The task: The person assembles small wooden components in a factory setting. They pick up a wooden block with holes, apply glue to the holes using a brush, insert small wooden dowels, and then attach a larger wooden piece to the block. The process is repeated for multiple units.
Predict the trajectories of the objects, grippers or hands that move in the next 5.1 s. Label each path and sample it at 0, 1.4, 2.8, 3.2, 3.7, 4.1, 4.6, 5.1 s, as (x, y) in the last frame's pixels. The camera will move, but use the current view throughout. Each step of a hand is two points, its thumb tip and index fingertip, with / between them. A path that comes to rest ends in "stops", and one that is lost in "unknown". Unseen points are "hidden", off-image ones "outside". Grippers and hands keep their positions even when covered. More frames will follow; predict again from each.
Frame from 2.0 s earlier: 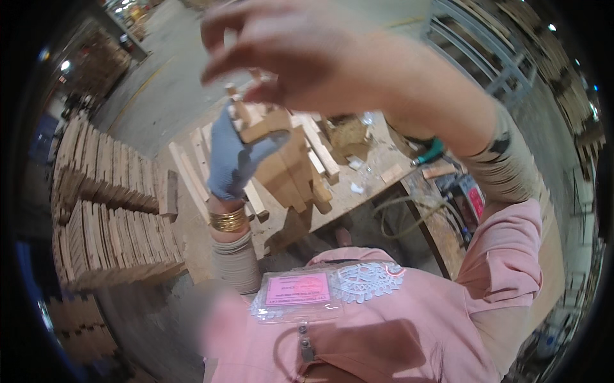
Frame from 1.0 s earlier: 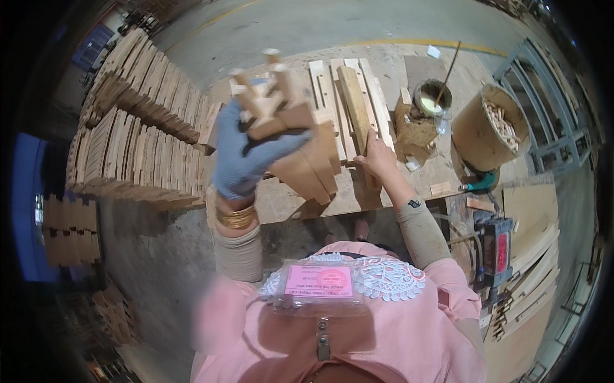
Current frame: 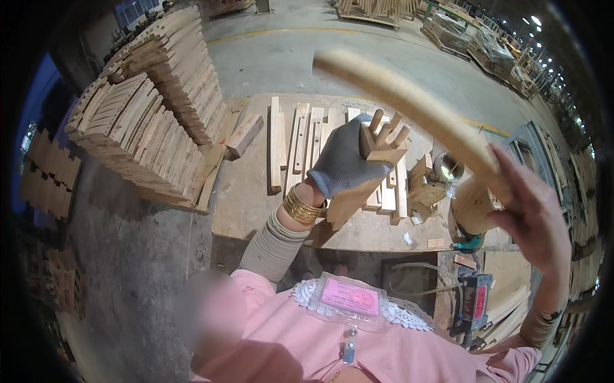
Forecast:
pair of wooden legs with drilled ends: (366, 172) (359, 176) (382, 193) (383, 193) (388, 186) (393, 186) (388, 181) (407, 191)
long wooden striking stick: (422, 115) (375, 189) stops
thin glue brush: (470, 148) (470, 148) (470, 148) (470, 148) (465, 149) (473, 153) (475, 180) (515, 156)
left hand: (390, 166)/(379, 127) (284, 196)/(300, 191) (383, 181)/(381, 156) (387, 176)/(375, 136) (397, 174)/(379, 132) (410, 175)/(393, 137) (406, 182)/(391, 147) (429, 199)/(415, 150)
right hand: (494, 217)/(498, 144) (376, 204)/(405, 132) (495, 375)/(491, 369) (533, 216)/(532, 203) (458, 135)/(457, 138) (466, 143)/(462, 147) (481, 177)/(476, 177) (513, 142)/(506, 144)

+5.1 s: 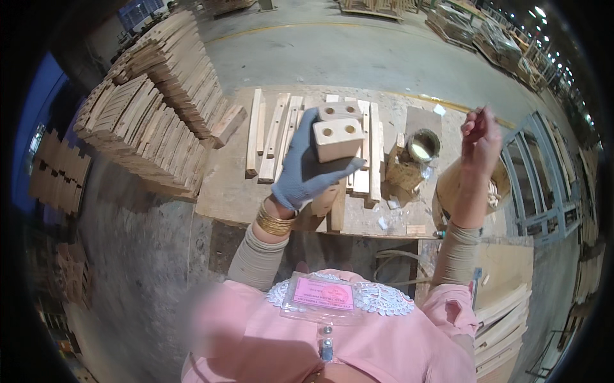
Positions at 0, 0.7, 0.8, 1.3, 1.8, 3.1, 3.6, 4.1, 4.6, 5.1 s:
thin glue brush: (477, 117) (382, 44) (383, 41) (400, 29) (332, 28) (441, 131) (468, 120) (342, 34) (292, 16) (448, 116)
right hand: (486, 109)/(478, 112) (404, 38)/(406, 49) (404, 36)/(406, 49) (449, 18)/(441, 30) (355, 33)/(361, 44) (437, 125)/(440, 128) (478, 111)/(470, 117) (420, 40)/(417, 54) (401, 28)/(399, 40) (444, 106)/(446, 116)

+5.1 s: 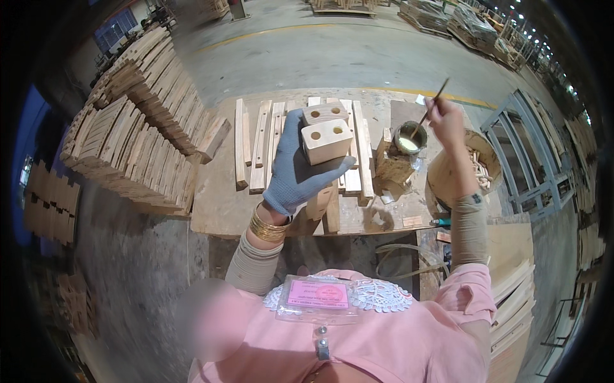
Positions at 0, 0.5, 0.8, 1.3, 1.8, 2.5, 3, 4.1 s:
thin glue brush: (431, 107) (422, 119) (445, 111) (383, 60) (355, 42) (423, 106) (421, 114) (421, 114)
left hand: (353, 164)/(330, 117) (354, 165)/(328, 119) (358, 164)/(336, 119) (358, 162)/(329, 117) (357, 161)/(326, 117) (347, 160)/(325, 119) (321, 148)/(300, 107) (339, 153)/(312, 113)
right hand: (425, 97)/(428, 106) (420, 112)/(423, 118) (451, 99)/(444, 107) (397, 33)/(388, 44) (349, 38)/(354, 43) (419, 103)/(423, 105) (471, 144)/(473, 143) (324, 91)/(325, 80)

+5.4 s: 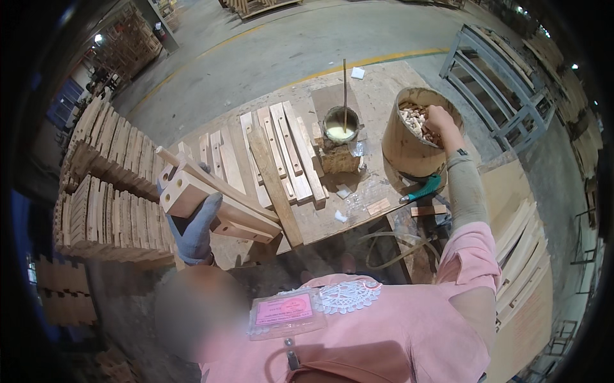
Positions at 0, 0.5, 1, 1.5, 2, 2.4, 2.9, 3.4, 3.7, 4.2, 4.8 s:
pair of wooden legs with drilled ends: (216, 201) (213, 200) (218, 206) (220, 200) (212, 194) (210, 193) (214, 191) (218, 188) (221, 184) (217, 189) (212, 189)
small wooden dowel: (166, 155) (190, 143) (194, 136) (193, 134) (171, 144) (173, 142) (191, 129) (199, 123) (197, 121) (173, 130) (175, 128)
small wooden dowel: hidden (382, 56) (167, 181) (181, 151) (160, 161) (162, 159) (180, 143) (188, 137) (185, 140) (162, 146) (165, 146)
small wooden dowel: hidden hidden hidden hidden hidden hidden (220, 117) (188, 156) (191, 159) (177, 146) (183, 144)
left hand: (217, 198)/(183, 166) (235, 192)/(200, 165) (236, 195)/(198, 160) (234, 194)/(198, 164) (222, 184)/(184, 156) (223, 183)/(192, 156) (234, 172)/(198, 148) (236, 171)/(198, 149) (234, 170)/(199, 144) (219, 173)/(188, 145) (223, 172)/(192, 147)
right hand: (431, 122)/(429, 119) (390, 51)/(384, 44) (166, 167)/(160, 166) (166, 164)/(147, 139) (428, 109)/(426, 107) (427, 116)/(428, 112) (228, 91)/(220, 82) (188, 145)/(182, 141) (188, 148)/(181, 141) (428, 109)/(425, 106) (394, 58)/(390, 54)

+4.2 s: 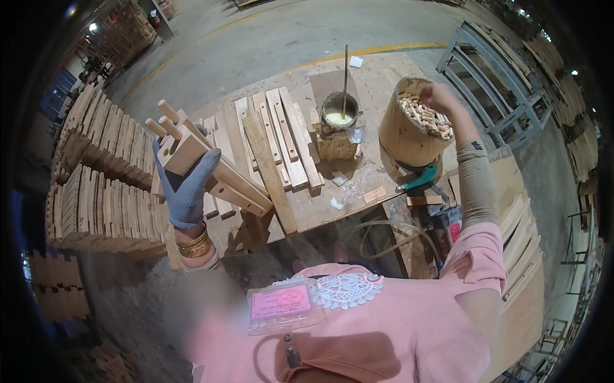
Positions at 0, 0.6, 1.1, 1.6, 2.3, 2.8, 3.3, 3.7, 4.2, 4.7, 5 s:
pair of wooden legs with drilled ends: (211, 172) (206, 172) (215, 170) (211, 174) (195, 173) (194, 175) (207, 175) (209, 172) (206, 171) (200, 196) (208, 215)
long wooden striking stick: (270, 174) (270, 174) (270, 174) (270, 174) (270, 174) (273, 167) (174, 102) (182, 24) (207, 91) (279, 166) (285, 152)
small wooden dowel: (168, 110) (170, 108) hidden hidden (162, 109) (164, 114) (181, 103) (185, 106) (184, 116) hidden hidden
small wooden dowel: (155, 127) (158, 127) hidden hidden (152, 124) (156, 127) (173, 117) (175, 118) (171, 127) hidden hidden
small wooden dowel: (171, 127) (177, 124) hidden hidden (173, 119) (175, 122) (197, 113) (201, 114) (196, 120) hidden hidden
small wooden dowel: hidden (387, 51) (160, 143) (167, 142) (162, 135) (167, 137) (188, 125) (190, 126) (184, 135) hidden hidden
left hand: (215, 156)/(183, 127) (219, 153)/(187, 128) (227, 145)/(199, 124) (226, 144)/(199, 120) (201, 151)/(182, 139) (205, 154)/(190, 138) (220, 148)/(180, 130) (223, 145)/(184, 127) (219, 155)/(185, 134) (161, 176)/(156, 157) (146, 211)/(153, 147)
right hand: (425, 100)/(422, 96) (395, 46)/(392, 42) (161, 136)/(156, 128) (170, 134)/(160, 129) (286, 186)/(287, 157) (291, 185)/(298, 152) (301, 154)/(285, 65) (299, 168)/(239, 47) (297, 149)/(252, 82) (265, 203)/(261, 150) (255, 270)/(271, 195)

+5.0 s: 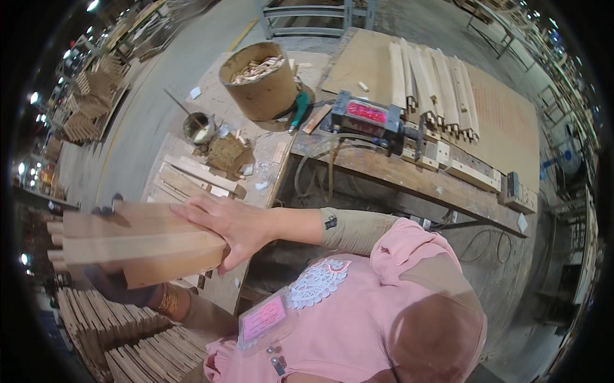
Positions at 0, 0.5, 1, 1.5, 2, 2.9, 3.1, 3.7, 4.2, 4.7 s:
pair of wooden legs with drilled ends: (144, 244) (416, 69) (455, 91) (419, 86) (414, 76) hidden hidden hidden hidden hidden
wooden leg with drilled holes: hidden hidden hidden hidden (178, 238) (158, 256) (147, 276) (125, 244) (141, 237) (146, 233)
wooden leg with drilled holes: hidden hidden hidden hidden (175, 215) (160, 231) (149, 240) (115, 233) (134, 219) (138, 213)
left hand: (104, 261)/(85, 218) (365, 9)/outside (332, 65)/(320, 57) (314, 102)/(308, 95) (234, 208)/(226, 206) (201, 256)/(184, 256) (163, 271)/(156, 268) (141, 223)/(120, 226) (137, 233)/(115, 229) (140, 234)/(122, 227)
right hand: (227, 272)/(174, 204) (422, 84)/(404, 66) (435, 81)/(446, 68) (413, 82)/(403, 70) (384, 61)/(380, 49) (204, 231)/(190, 218) (169, 215)/(168, 211) (117, 219)/(117, 215) (122, 191)/(117, 185) (194, 87)/(199, 85)

